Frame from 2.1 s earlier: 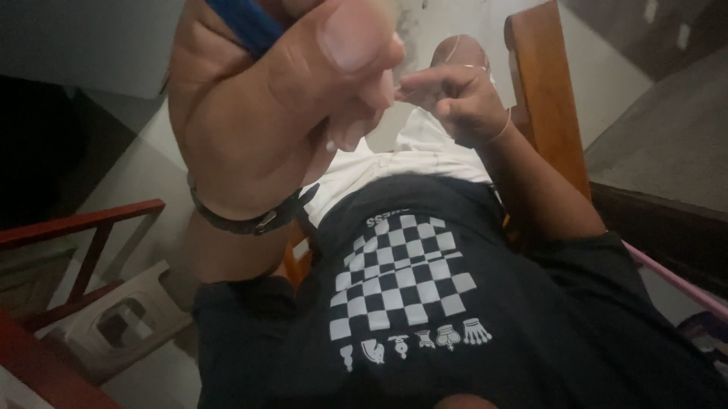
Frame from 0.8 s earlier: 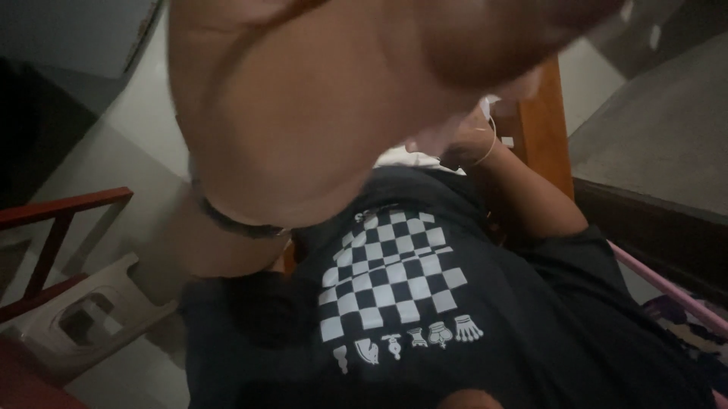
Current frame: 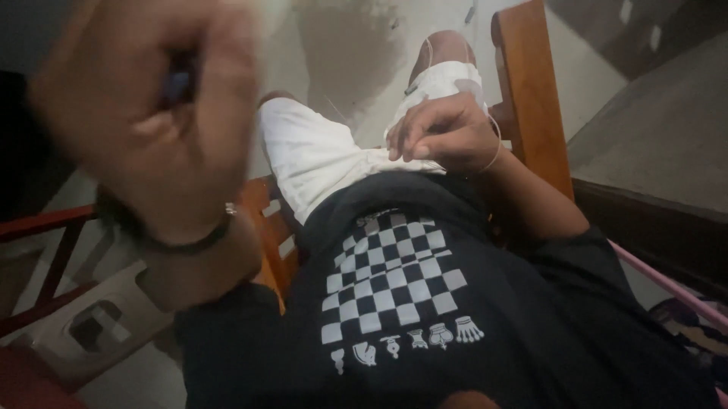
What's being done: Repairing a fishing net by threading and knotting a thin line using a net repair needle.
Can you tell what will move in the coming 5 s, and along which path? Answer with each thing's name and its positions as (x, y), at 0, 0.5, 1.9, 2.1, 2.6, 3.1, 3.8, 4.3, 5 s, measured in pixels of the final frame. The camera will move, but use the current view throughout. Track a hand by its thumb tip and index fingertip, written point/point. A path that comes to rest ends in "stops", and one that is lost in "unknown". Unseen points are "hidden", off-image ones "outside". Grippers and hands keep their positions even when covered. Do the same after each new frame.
blue net repair needle: (177, 85) (380, 201) (387, 183) (386, 182) (366, 188) (393, 203) (399, 202) (404, 208) (410, 225)
thin fishing net line with sinkers: (423, 119) (413, 130) (407, 135) (405, 137) stops
left hand: (204, 26)/(221, 43) (408, 188)/(412, 150) (398, 153)/(396, 158) (395, 157)/(395, 160) (390, 157)/(394, 165) (398, 163)/(401, 159) (394, 158)/(397, 160) (398, 160)/(398, 162) (405, 172)/(401, 165)
right hand: (417, 153)/(407, 148) (431, 174)/(419, 166) (425, 175)/(424, 149) (430, 182)/(419, 136) (423, 200)/(412, 148) (425, 196)/(413, 151) (423, 199)/(407, 149) (420, 197)/(408, 161) (415, 170)/(405, 162)

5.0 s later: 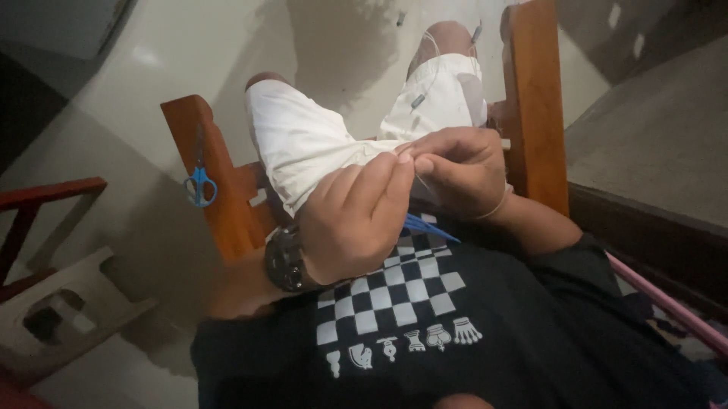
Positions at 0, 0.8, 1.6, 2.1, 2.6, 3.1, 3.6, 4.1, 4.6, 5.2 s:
blue net repair needle: (415, 224) (381, 192) (398, 159) (410, 174) (434, 171) (399, 223) (364, 274) (346, 298) (375, 238) (385, 203)
thin fishing net line with sinkers: (414, 136) (413, 137) (412, 136) (413, 136) (417, 117) (397, 113) (408, 103) stops
left hand: (413, 168)/(409, 160) (364, 202)/(380, 171) (361, 152)/(393, 151) (405, 183)/(404, 169) (440, 171)/(461, 166) (486, 280)/(508, 270) (367, 241)/(393, 235) (359, 271)/(382, 273) (392, 225)/(397, 212) (400, 183)/(394, 185)
right hand: (419, 166)/(408, 156) (441, 192)/(433, 190) (453, 197)/(443, 194) (448, 198)/(440, 197) (439, 189)/(423, 170) (432, 134)/(426, 138) (441, 125)/(436, 128) (453, 129)/(446, 132) (448, 129)/(446, 135) (444, 139)/(443, 141)

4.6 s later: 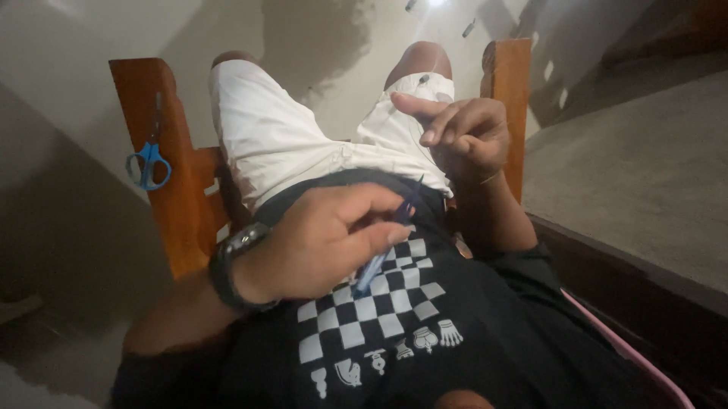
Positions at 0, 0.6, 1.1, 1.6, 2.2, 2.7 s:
blue net repair needle: (384, 244) (398, 209) (411, 194) (415, 149) (211, 295) hidden
thin fishing net line with sinkers: (428, 109) (429, 112) (429, 113) (435, 113) (451, 119) (437, 122)
left hand: (406, 232)/(408, 219) (415, 191)/(410, 191) (423, 178)/(420, 169) (425, 159)/(428, 128) outside/(142, 408) outside/(136, 376)
right hand: (456, 144)/(453, 148) (452, 152)/(450, 154) (451, 153)/(446, 157) (444, 152)/(441, 150) (436, 141)/(434, 145) (439, 138)/(437, 143)

